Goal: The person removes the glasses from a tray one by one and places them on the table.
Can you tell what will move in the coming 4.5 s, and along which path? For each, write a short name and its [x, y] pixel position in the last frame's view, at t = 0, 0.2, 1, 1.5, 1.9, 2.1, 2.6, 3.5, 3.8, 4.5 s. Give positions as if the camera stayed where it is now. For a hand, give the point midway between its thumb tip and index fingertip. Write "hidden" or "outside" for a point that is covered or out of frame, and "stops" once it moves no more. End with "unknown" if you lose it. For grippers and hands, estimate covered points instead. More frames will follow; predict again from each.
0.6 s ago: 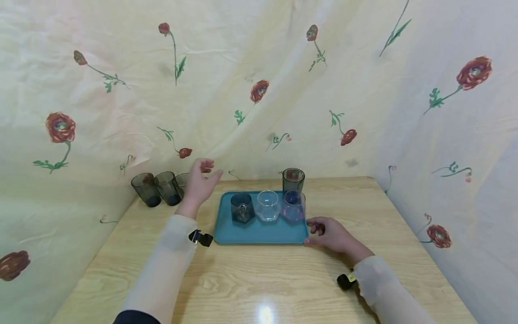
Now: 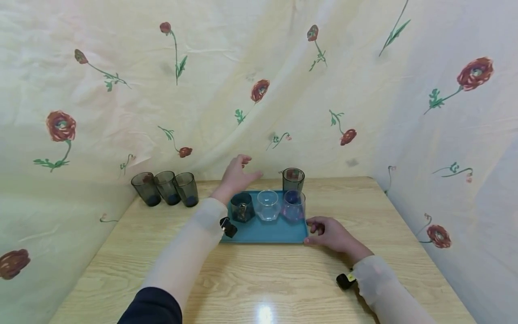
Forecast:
tall smoky gray tumbler: [293, 184] [293, 184] [293, 184] [293, 184] [293, 184] [293, 184] [287, 177] [263, 161] [247, 158] [214, 174]
left hand: [265, 165] [272, 166] [298, 171] [303, 172] [302, 176] [302, 176] [295, 170] [269, 153] [253, 150] [220, 164]

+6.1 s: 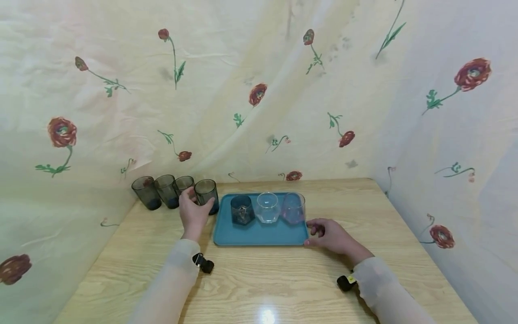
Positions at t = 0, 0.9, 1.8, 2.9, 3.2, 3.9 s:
left hand: [212, 192] [209, 193] [227, 191] [249, 207] stops

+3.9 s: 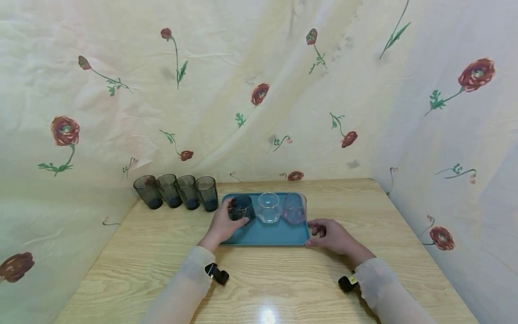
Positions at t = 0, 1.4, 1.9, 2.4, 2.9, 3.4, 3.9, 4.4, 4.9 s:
short dark faceted glass: [242, 210] [174, 180] [140, 188] [130, 199] [135, 208] [138, 212] stops
left hand: [250, 208] [185, 180] [150, 186] [140, 198] [144, 208] [146, 213] unknown

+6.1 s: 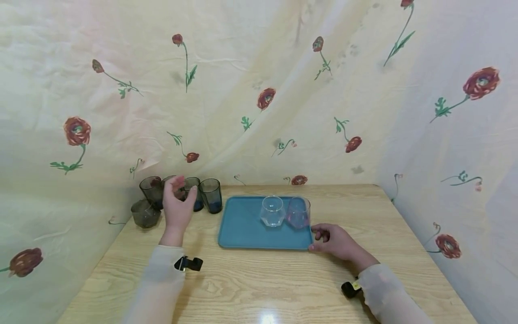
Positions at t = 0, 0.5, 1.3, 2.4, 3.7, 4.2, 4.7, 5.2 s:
short clear faceted glass: [273, 212] [273, 212] [273, 212] [273, 211] [271, 209] [264, 207] [251, 202] [235, 192]
left hand: [197, 182] [244, 192] [277, 204] [282, 207] [282, 206] [276, 204] [262, 199] [244, 190]

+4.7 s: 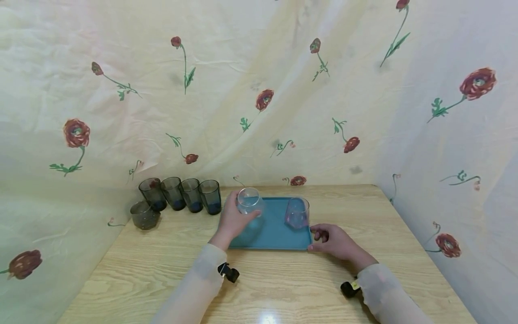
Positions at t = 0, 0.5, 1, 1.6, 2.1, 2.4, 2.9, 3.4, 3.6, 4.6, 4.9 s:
short clear faceted glass: [250, 202] [234, 193] [214, 194] [190, 192] [181, 195] [178, 199] [176, 206] [175, 210] stops
left hand: [261, 200] [243, 191] [224, 189] [199, 188] [189, 192] [186, 196] [184, 204] [182, 207] stops

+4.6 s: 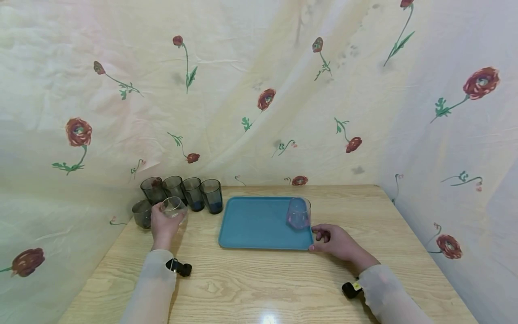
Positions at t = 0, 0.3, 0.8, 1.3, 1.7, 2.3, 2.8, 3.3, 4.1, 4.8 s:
left hand: [181, 208] [180, 207] [177, 199] [180, 186] [197, 183] [239, 184] [267, 186] [286, 192] [306, 204] [311, 207]

